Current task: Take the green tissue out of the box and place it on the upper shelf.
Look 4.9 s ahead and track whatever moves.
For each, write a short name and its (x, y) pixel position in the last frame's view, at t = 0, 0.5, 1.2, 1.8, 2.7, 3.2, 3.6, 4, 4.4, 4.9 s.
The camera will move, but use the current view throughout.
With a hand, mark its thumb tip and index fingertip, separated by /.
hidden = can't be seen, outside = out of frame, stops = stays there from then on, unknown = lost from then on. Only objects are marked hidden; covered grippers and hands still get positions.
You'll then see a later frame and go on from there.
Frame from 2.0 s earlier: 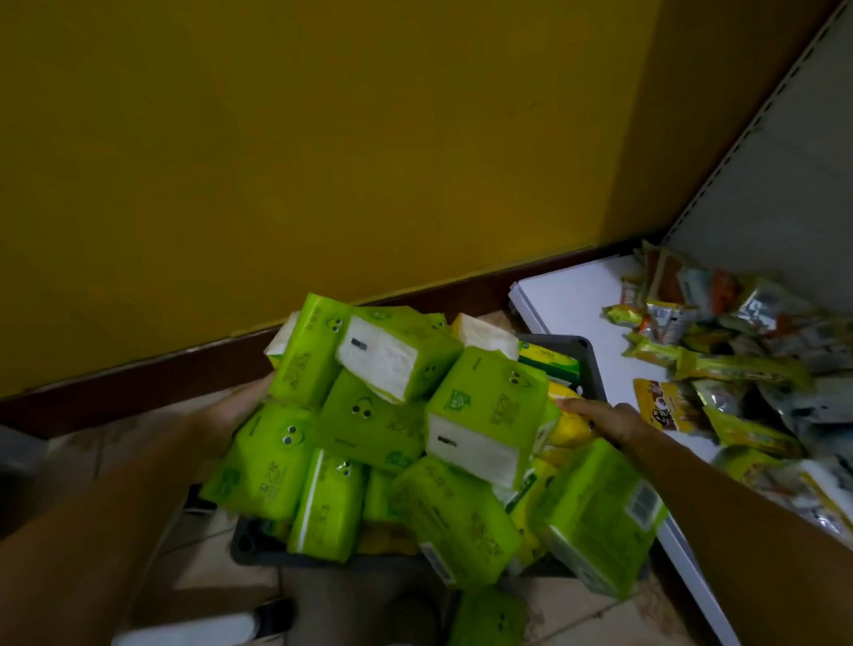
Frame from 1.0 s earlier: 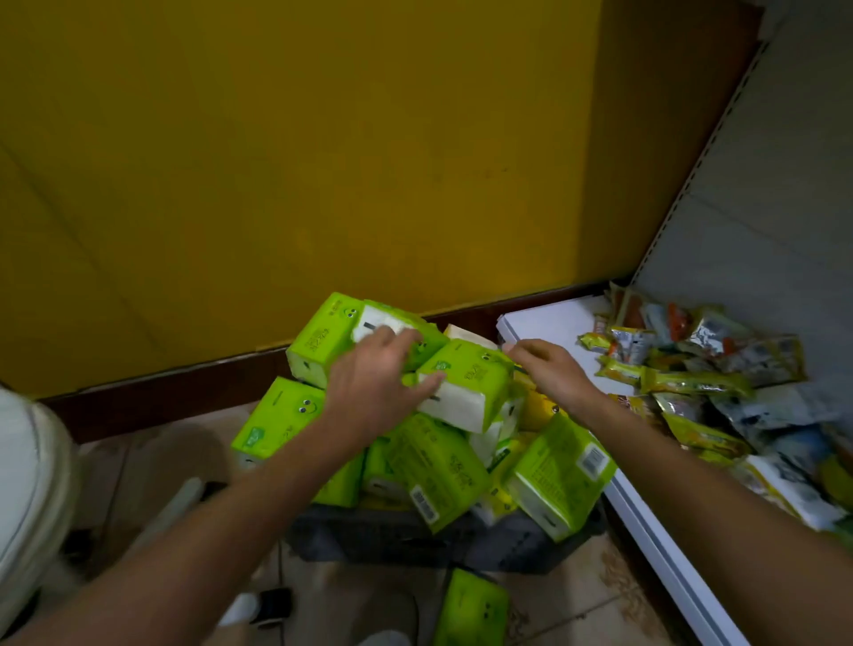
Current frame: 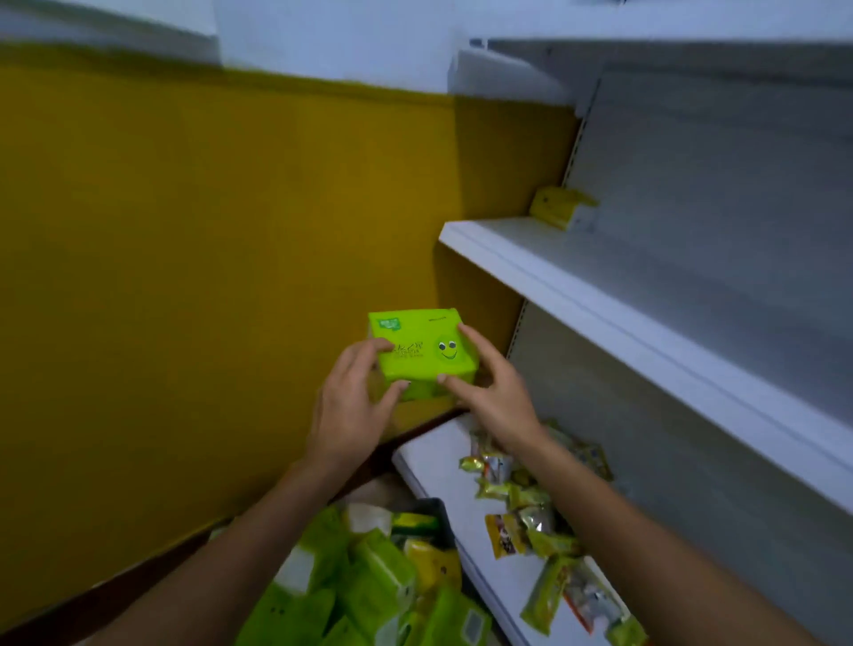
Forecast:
green tissue pack: (422, 350) outside outside (721, 50) (729, 44) stops
green tissue pack: (311, 553) (311, 553) (311, 553) (311, 553) (311, 553) (311, 553) (311, 553) (304, 546) (318, 515) (384, 222)
left hand: (403, 387)/(391, 349) outside outside outside outside (354, 333)/(347, 315) (291, 539)/(276, 505) (307, 573)/(273, 521) (328, 521)/(294, 476) (370, 215)/(347, 202)
right hand: (434, 379)/(455, 322) outside outside (763, 2)/outside outside (413, 297)/(431, 259) (332, 527)/(348, 477) (320, 586)/(322, 520) (313, 549)/(332, 503) (375, 250)/(397, 232)

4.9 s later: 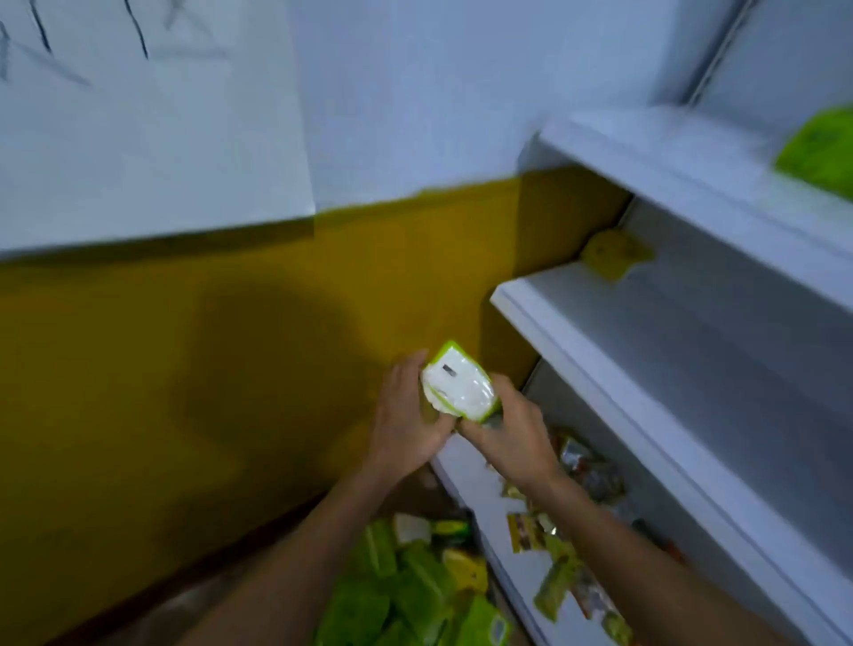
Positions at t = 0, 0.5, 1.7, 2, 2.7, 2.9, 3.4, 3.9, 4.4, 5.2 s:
green tissue pack: (460, 382) (652, 154) outside (849, 167) (818, 165) (820, 160) (831, 172) stops
green tissue pack: (317, 572) (317, 572) (317, 572) (317, 572) (317, 572) (317, 572) (317, 572) (317, 572) (317, 572) (311, 524)
left hand: (455, 409)/(426, 356) (626, 242)/(573, 107) outside/(804, 85) (805, 193)/(794, 144) (750, 210)/(766, 185) (765, 209)/(788, 181) (588, 287)/(585, 257) (355, 538)/(353, 519) (296, 609)/(272, 593) (294, 554)/(290, 551)
right hand: (454, 422)/(471, 389) (683, 184)/(692, 177) outside outside (832, 180)/outside (848, 169)/outside (666, 217)/(714, 133) (428, 521)/(444, 469) (344, 583)/(359, 548) (307, 519)/(331, 497)

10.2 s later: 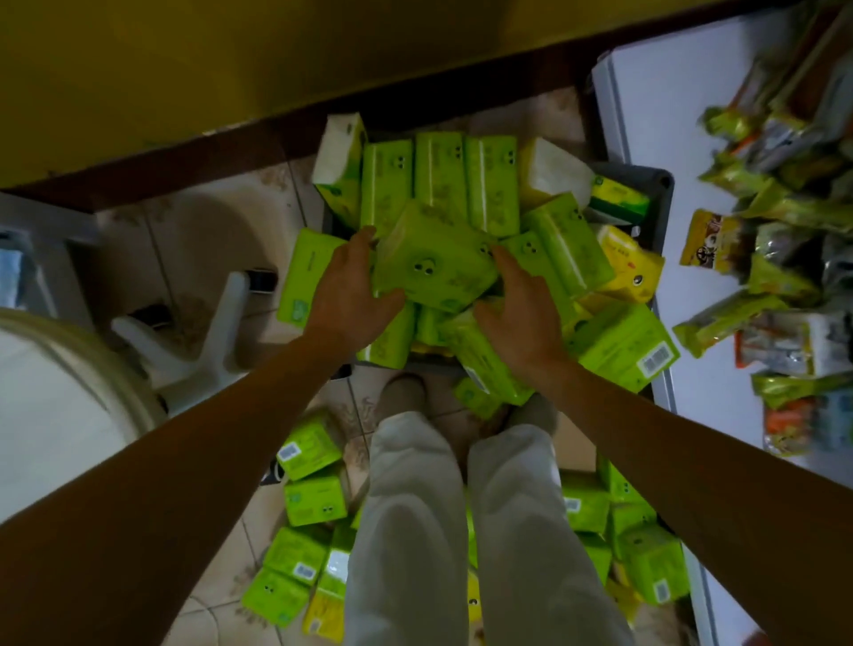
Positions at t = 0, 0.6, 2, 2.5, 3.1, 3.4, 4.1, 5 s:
green tissue pack: (435, 260) (429, 173) hidden hidden hidden hidden hidden hidden
left hand: (406, 292)/(374, 232) (401, 198)/(344, 134) unknown
right hand: (478, 303)/(497, 244) (468, 227)/(517, 120) unknown

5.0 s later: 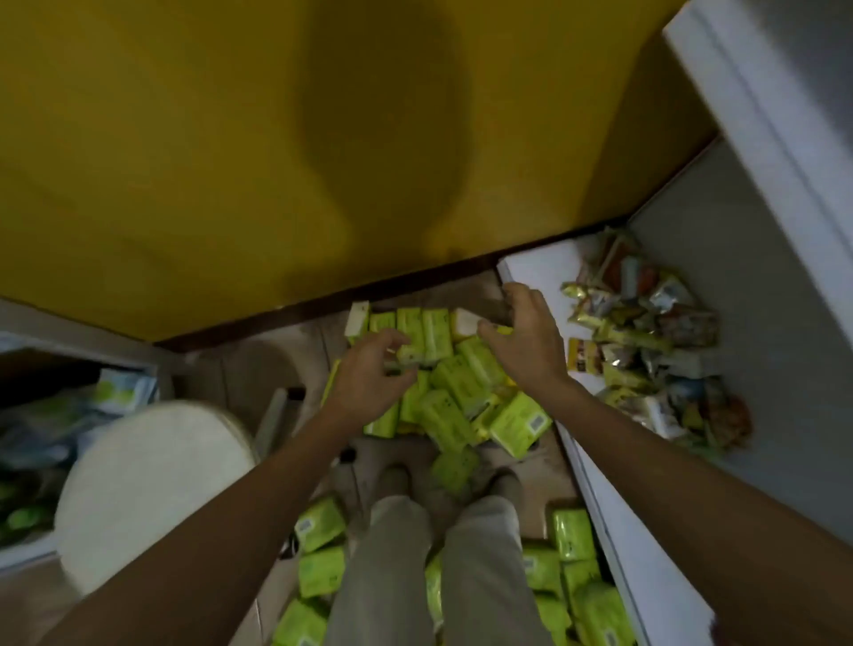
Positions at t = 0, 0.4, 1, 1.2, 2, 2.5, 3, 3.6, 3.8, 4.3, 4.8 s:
green tissue pack: (445, 420) (441, 417) (435, 415) (430, 381) hidden hidden hidden hidden hidden hidden hidden
left hand: (415, 367)/(407, 341) (430, 443)/(422, 427) (433, 424)/(415, 395) (408, 394)/(402, 350) unknown
right hand: (479, 317)/(503, 284) (450, 434)/(473, 412) (439, 441)/(453, 424) (433, 407)/(454, 380) unknown

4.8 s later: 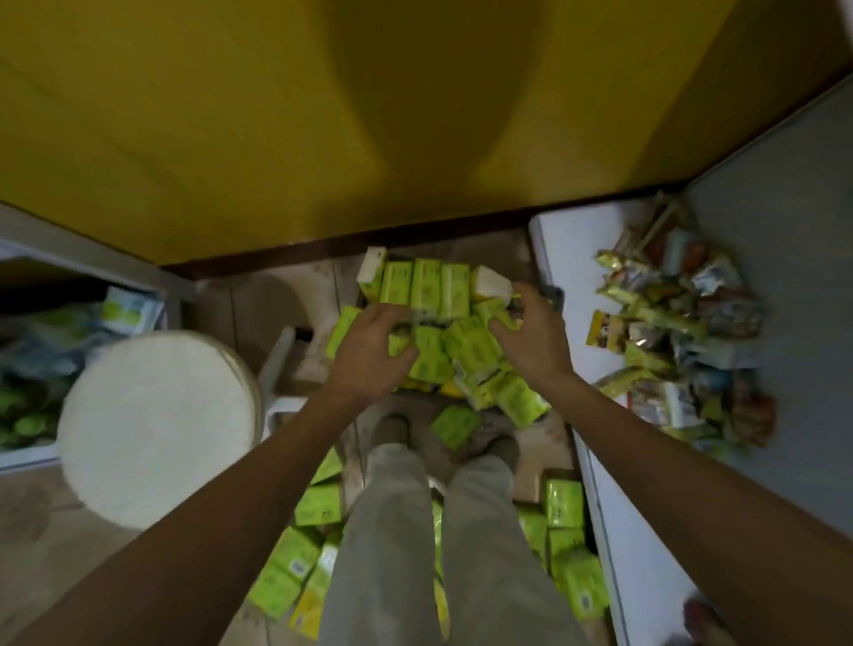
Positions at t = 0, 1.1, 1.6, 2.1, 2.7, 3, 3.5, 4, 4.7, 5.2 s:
green tissue pack: (471, 348) (467, 351) (528, 260) hidden hidden hidden hidden hidden hidden hidden
left hand: (416, 344)/(410, 315) (466, 348)/(452, 312) (504, 270)/(488, 238) unknown
right hand: (488, 320)/(513, 282) (473, 357)/(479, 363) (522, 292)/(550, 281) unknown

